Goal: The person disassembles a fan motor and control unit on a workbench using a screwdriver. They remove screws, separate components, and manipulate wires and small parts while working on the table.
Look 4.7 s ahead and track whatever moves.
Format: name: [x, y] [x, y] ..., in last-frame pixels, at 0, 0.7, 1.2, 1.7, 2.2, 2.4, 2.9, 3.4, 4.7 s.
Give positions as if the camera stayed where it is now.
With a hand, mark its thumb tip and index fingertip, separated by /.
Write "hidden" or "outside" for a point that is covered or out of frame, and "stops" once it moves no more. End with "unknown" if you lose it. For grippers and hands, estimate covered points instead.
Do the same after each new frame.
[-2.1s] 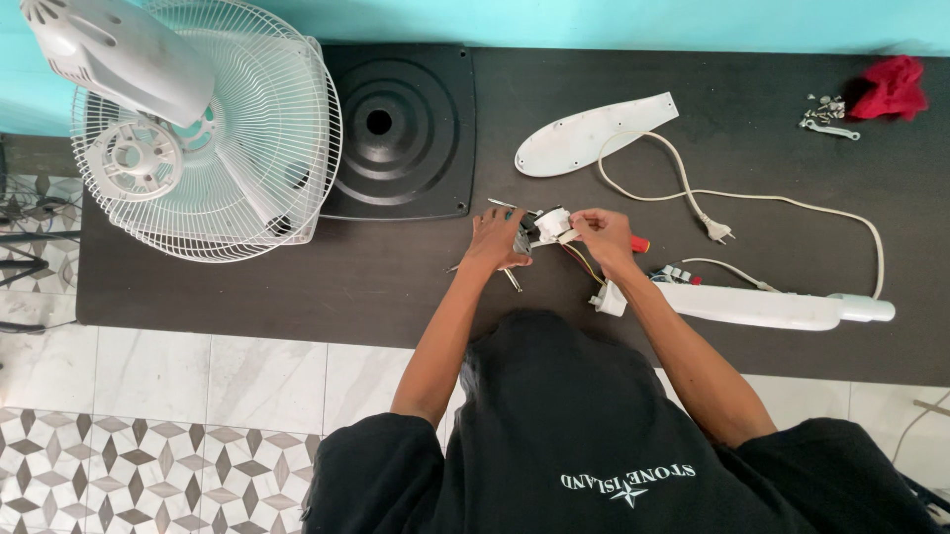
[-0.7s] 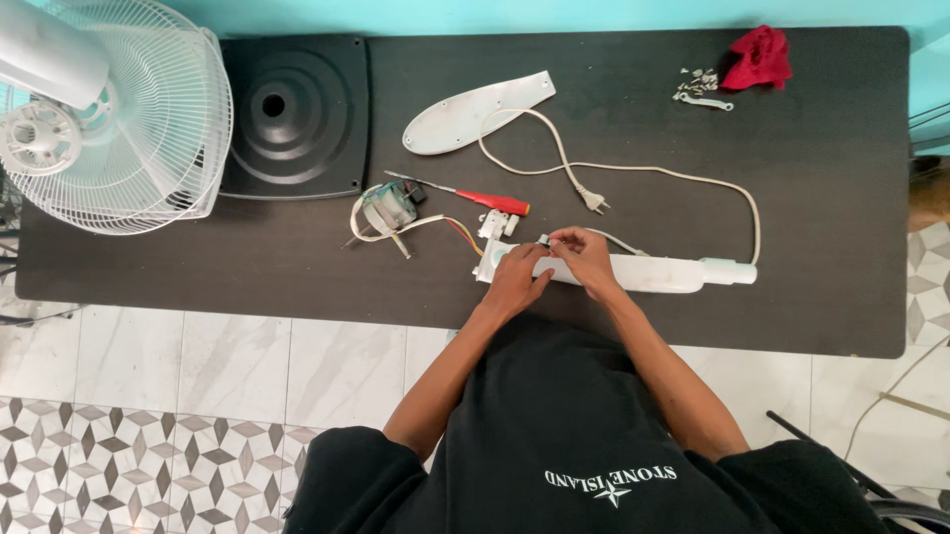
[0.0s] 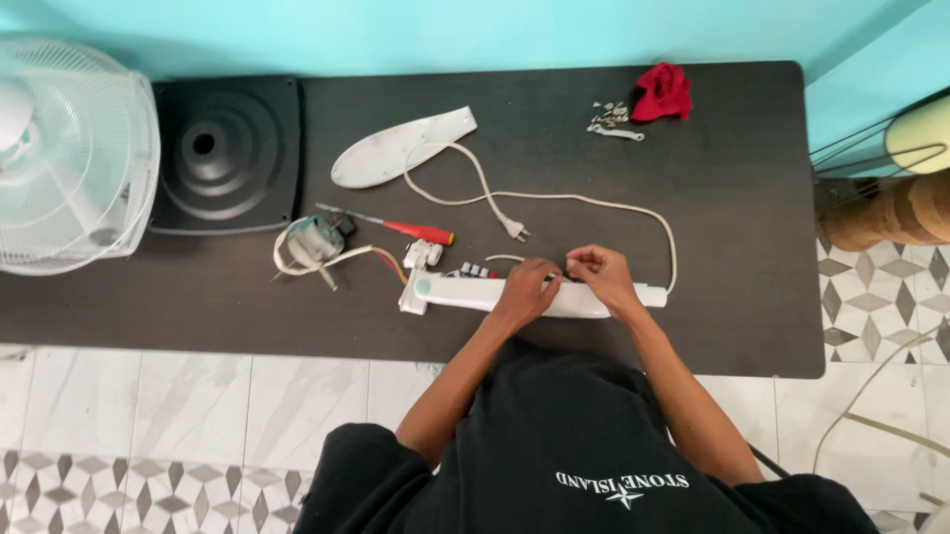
red-handled screwdriver: [401, 227] [401, 227] [401, 227] [401, 227] [401, 227] [401, 227] [381, 249] [389, 246] [584, 284]
white plastic oscillation gearbox: [422, 255] [422, 255] [422, 255] [422, 255] [422, 255] [422, 255] [412, 280] [421, 278] [471, 249]
left hand: [559, 279]/[558, 274] [589, 223]/[588, 221] [584, 186]/[580, 189] [549, 220]/[546, 213] [485, 275]/[480, 270] [470, 277]/[466, 270] [419, 290]/[403, 277] [435, 294]/[412, 276] [479, 262]/[468, 229]
right hand: [570, 266]/[568, 258] [592, 227]/[593, 222] [595, 193]/[594, 186] [576, 232]/[572, 225] [594, 191]/[596, 172] [567, 209]/[564, 200] [429, 262]/[429, 247] [434, 266]/[440, 253] [643, 294]/[624, 288]

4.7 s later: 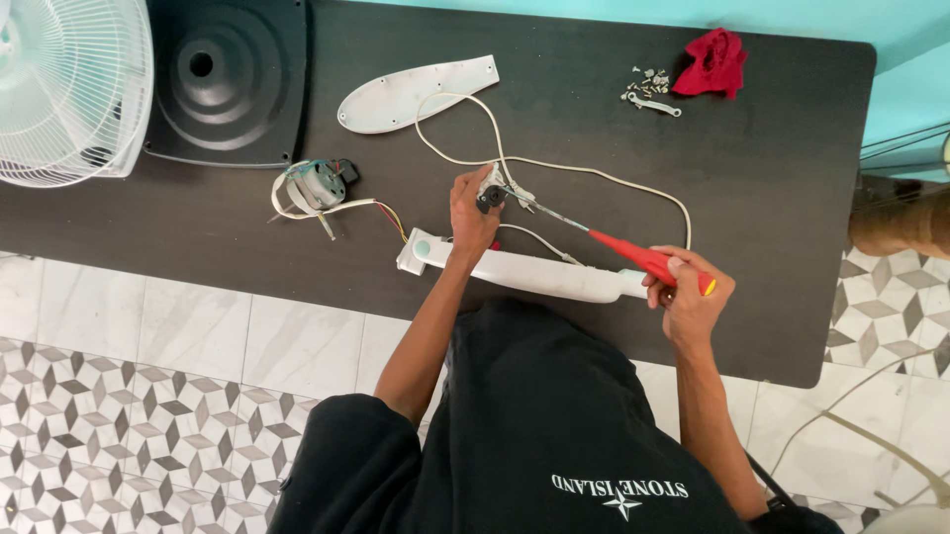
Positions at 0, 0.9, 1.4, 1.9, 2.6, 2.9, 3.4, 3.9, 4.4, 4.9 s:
red-handled screwdriver: [612, 242] [594, 242] [588, 233] [594, 229] stops
left hand: [498, 205]/[490, 167] [482, 204]/[475, 170] [472, 213]/[483, 176] [469, 220]/[489, 185] [471, 214]/[486, 179] [475, 211]/[484, 177] [472, 211]/[484, 177] [475, 209]/[484, 177] [477, 207]/[481, 174] [485, 205]/[480, 174]
right hand: [673, 260]/[653, 251] [649, 260]/[633, 250] [625, 249]/[620, 236] [626, 252]/[623, 225] [640, 221]/[635, 212] [631, 235]/[636, 217] [630, 229]/[630, 210] [633, 218]/[628, 212] [630, 223]/[632, 214] [638, 225]/[638, 221]

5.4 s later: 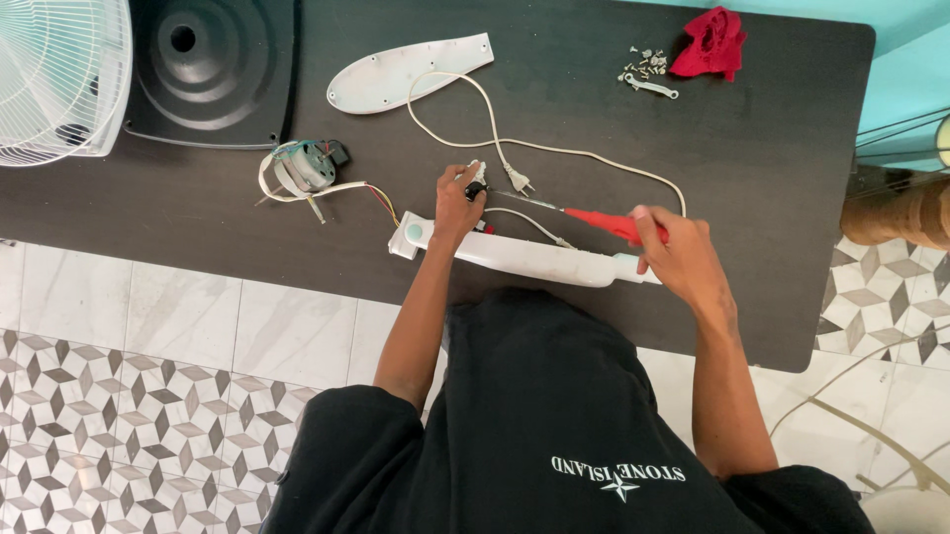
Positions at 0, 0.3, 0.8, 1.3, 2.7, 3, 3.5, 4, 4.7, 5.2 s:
red-handled screwdriver: [583, 215] [588, 216] [586, 217] [587, 219] [546, 216] stops
white plastic oscillation gearbox: [475, 182] [475, 182] [475, 181] [474, 181] [548, 193] [567, 190] [604, 188] [595, 193] [617, 189] [616, 184]
left hand: [482, 195]/[478, 163] [482, 194]/[478, 164] [481, 194]/[478, 165] [480, 194]/[477, 163] [540, 193]/[544, 184] [558, 183]/[561, 172] [582, 193]/[585, 178] [574, 202]/[571, 185] [573, 183]/[569, 174] [574, 165]/[568, 159]
right hand: [637, 216]/[629, 224] [627, 232]/[629, 216] [628, 233]/[634, 211] [636, 251]/[622, 236] [541, 204]/[547, 171] [557, 203]/[559, 178] [579, 208]/[593, 177] [570, 216]/[580, 183] [590, 210]/[604, 180] [593, 198]/[602, 174]

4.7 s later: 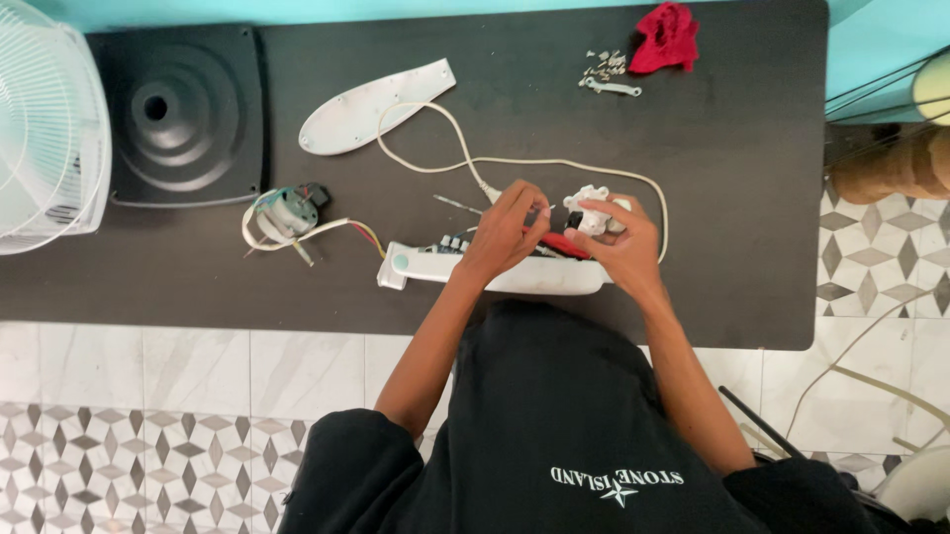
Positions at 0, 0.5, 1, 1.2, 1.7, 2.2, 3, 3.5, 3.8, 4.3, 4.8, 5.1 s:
white plastic oscillation gearbox: [592, 212] [594, 199] [583, 185] [577, 177] [547, 176] [555, 201] [557, 212] [565, 213] [571, 216] [569, 207] [489, 214] [466, 203]
left hand: [547, 213]/[541, 205] [549, 183]/[542, 178] [570, 130]/[557, 122] [563, 152]/[556, 146] [528, 188]/[530, 177] [530, 217]/[528, 211] [535, 228]/[535, 218] [533, 227]/[533, 228] [539, 225]/[534, 232] [537, 212]/[539, 209] [466, 212]/[486, 204] [440, 199]/[464, 199]
right hand: [569, 235]/[579, 204] [572, 216]/[578, 191] [565, 204]/[571, 179] [570, 185]/[576, 166] [553, 186]/[554, 171] [552, 212]/[562, 192] [560, 219]/[568, 201] [554, 231]/[575, 204] [554, 240]/[581, 212] [551, 225]/[577, 190] [535, 223]/[538, 202] [538, 252]/[543, 231]

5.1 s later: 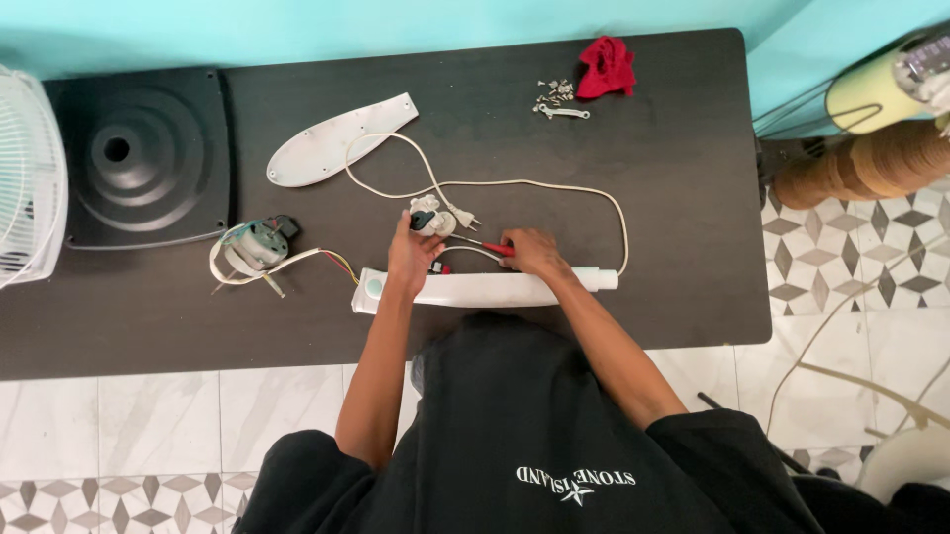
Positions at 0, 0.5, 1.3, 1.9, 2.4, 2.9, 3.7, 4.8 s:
red-handled screwdriver: [493, 248] [506, 229] [502, 267] [486, 273] [488, 270] [483, 273] [480, 271] [506, 271]
white plastic oscillation gearbox: [430, 218] [445, 211] [392, 210] [381, 215] [386, 211] [391, 210] [388, 209] [397, 212]
left hand: [406, 214]/[428, 215] [426, 207]/[448, 201] [355, 203]/[388, 193] [349, 203]/[382, 198] [355, 202]/[385, 196] [363, 201]/[389, 195] [365, 195]/[385, 192] [372, 196]/[398, 196]
right hand: [502, 263]/[506, 244] [521, 236]/[519, 227] [538, 294]/[537, 273] [525, 300]/[525, 279] [529, 298]/[525, 277] [527, 300]/[522, 282] [527, 296]/[520, 278] [550, 295]/[547, 272]

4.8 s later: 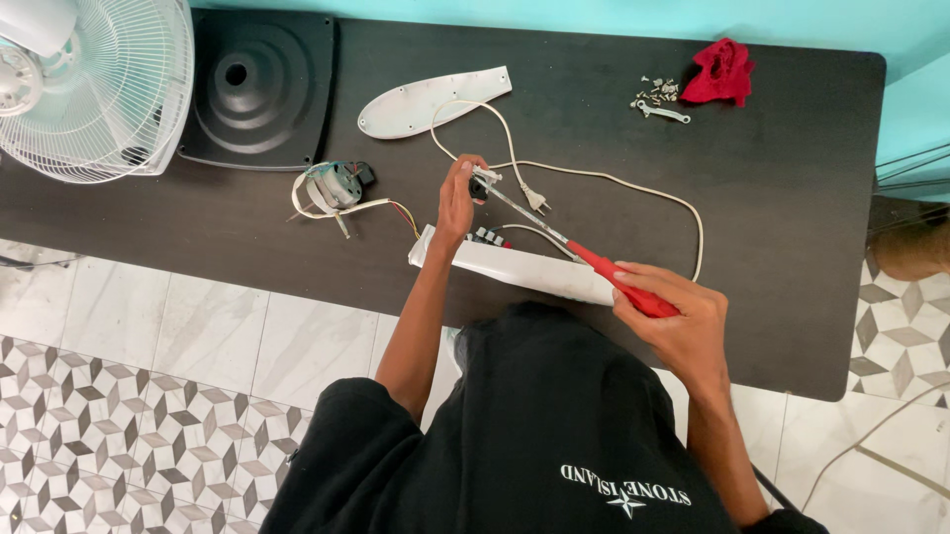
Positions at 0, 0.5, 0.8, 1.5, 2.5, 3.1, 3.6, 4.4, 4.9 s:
red-handled screwdriver: [583, 254] [586, 257] [579, 255] [598, 253] [606, 232] [597, 229] [593, 238] [591, 250] [593, 252]
left hand: [462, 163]/[485, 170] [463, 167]/[484, 171] [458, 167]/[484, 173] [497, 203]/[494, 180] [500, 198]/[490, 176] [485, 200]/[480, 177] stops
right hand: [619, 293]/[622, 268] [619, 289]/[624, 269] [615, 287]/[617, 271] [633, 276]/[636, 261] [655, 264]/[661, 244] [660, 248]/[651, 239] [660, 239]/[631, 250] [644, 261]/[624, 260] [640, 258]/[618, 274]

